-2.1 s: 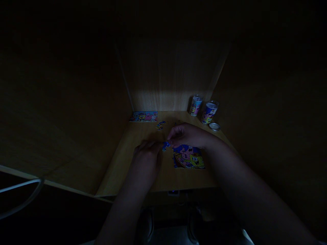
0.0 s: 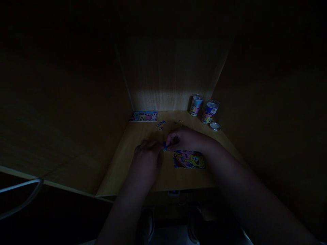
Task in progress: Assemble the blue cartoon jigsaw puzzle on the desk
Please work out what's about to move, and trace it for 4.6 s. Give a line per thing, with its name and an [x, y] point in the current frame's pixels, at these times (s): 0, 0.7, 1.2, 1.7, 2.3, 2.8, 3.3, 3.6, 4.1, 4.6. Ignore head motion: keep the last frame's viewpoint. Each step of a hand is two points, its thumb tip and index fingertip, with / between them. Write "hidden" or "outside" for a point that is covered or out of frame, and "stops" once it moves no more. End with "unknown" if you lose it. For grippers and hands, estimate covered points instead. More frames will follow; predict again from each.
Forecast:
partly assembled blue cartoon puzzle: [188, 157] [188, 157] [188, 157] [188, 155] [183, 151] stops
dark blue puzzle piece: hidden hidden hidden [199, 137] hidden hidden [184, 132] [184, 133] [182, 133] [173, 136]
left hand: [159, 153]/[166, 150] [165, 154]/[173, 149] [167, 155]/[174, 150] [181, 172]/[185, 157] [175, 162]/[178, 151] [175, 161]/[177, 151] [158, 149]/[163, 146] [151, 146]/[154, 146] stops
right hand: [168, 151]/[166, 148] [171, 128]/[175, 134] [185, 110]/[183, 118] [209, 97]/[197, 111] [187, 125]/[189, 124] [191, 123]/[195, 122] [182, 123]/[183, 128] [185, 125]/[185, 127] [182, 135]/[182, 134] [172, 137]/[172, 132]

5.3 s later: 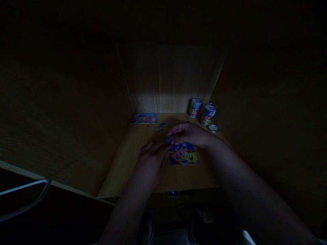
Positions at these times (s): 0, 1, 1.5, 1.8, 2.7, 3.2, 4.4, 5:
dark blue puzzle piece: [170, 140] [169, 140] [167, 143] [167, 146] [166, 146] [165, 145] [165, 146] hidden
left hand: [168, 153]/[175, 147] [150, 155]/[160, 144] [153, 158]/[167, 152] [154, 158]/[168, 151] [155, 157]/[168, 153] [155, 157]/[169, 154] [159, 155]/[168, 154] [162, 155]/[169, 151]
right hand: [170, 142]/[168, 137] [168, 142]/[170, 139] [169, 144]/[168, 142] [169, 146]/[167, 146] [167, 146]/[166, 147] [167, 151]/[167, 148] [167, 151]/[166, 147] [175, 125]/[173, 127]

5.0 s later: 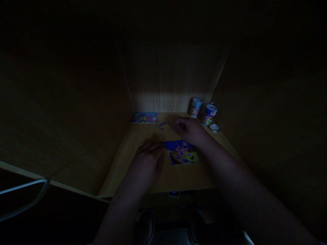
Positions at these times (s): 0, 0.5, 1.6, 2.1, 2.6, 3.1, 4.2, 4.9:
blue puzzle piece with light blue pattern: hidden [187, 129] [180, 130] stops
yellowish puzzle piece: hidden [168, 124] [168, 124] [168, 124] [168, 124] [168, 124] [171, 124] [179, 122]
left hand: [162, 155]/[170, 151] [168, 158]/[173, 151] [157, 155]/[165, 148] [156, 145]/[156, 146] [152, 148]/[156, 145] [148, 156]/[157, 147] stops
right hand: [175, 124]/[174, 126] [190, 125]/[191, 127] [183, 127]/[181, 127] [186, 125]/[186, 126] [186, 126]/[185, 126] [184, 126]/[184, 127] [173, 125]/[170, 122] [182, 123]/[180, 122]

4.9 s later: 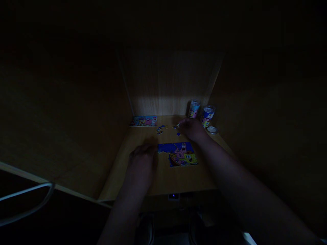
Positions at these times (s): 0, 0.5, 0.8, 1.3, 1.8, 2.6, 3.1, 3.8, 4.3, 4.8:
right hand: [181, 126]/[178, 125] [184, 129]/[180, 128] [184, 129]/[180, 129] [183, 129]/[180, 128] [183, 128]/[180, 128] [183, 128]/[181, 128] [183, 128]/[181, 129] [182, 128]/[181, 128] [165, 135]/[161, 127] [170, 133]/[167, 131]

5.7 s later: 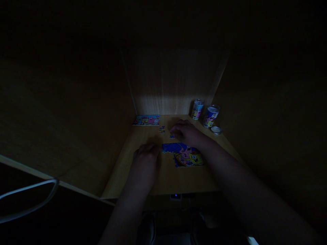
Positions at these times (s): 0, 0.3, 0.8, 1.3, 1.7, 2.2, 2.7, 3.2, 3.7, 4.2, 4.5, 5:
blue puzzle piece with light blue pattern: [172, 136] [172, 137] [169, 134] [165, 144] [164, 146] [164, 146] [161, 146] [158, 146] [168, 152] [169, 153] [169, 153] hidden
left hand: [154, 157]/[162, 151] [153, 158]/[162, 152] [153, 158]/[162, 152] [162, 150]/[163, 145] [162, 151]/[163, 145] [163, 151]/[161, 149] [160, 150]/[157, 149] [159, 149]/[156, 148] [167, 156]/[169, 154] [170, 156]/[172, 152] [169, 156]/[172, 151] [168, 157]/[178, 155]
right hand: [173, 135]/[171, 133] [173, 138]/[172, 136] [170, 134]/[167, 132] [168, 149]/[164, 143] [168, 149]/[165, 145] [166, 144]/[165, 139] [170, 127]/[170, 128] [182, 121]/[180, 122] [180, 122]/[179, 124] stops

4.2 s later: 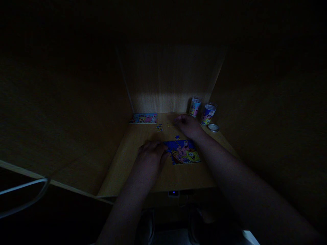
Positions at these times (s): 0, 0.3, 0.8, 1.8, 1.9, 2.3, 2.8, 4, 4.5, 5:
left hand: [167, 154]/[169, 150] [166, 154]/[169, 149] [165, 155]/[175, 153] [150, 155]/[158, 147] [149, 154]/[157, 147] [149, 154]/[156, 147] [149, 154]/[157, 149] [151, 155]/[159, 150] stops
right hand: [175, 120]/[174, 123] [175, 120]/[174, 123] [175, 120]/[174, 123] [183, 121]/[183, 124] [184, 123]/[185, 126] [179, 130]/[179, 131] [181, 129]/[178, 130] [181, 119]/[177, 120] [187, 121]/[186, 121] [182, 129]/[183, 128]

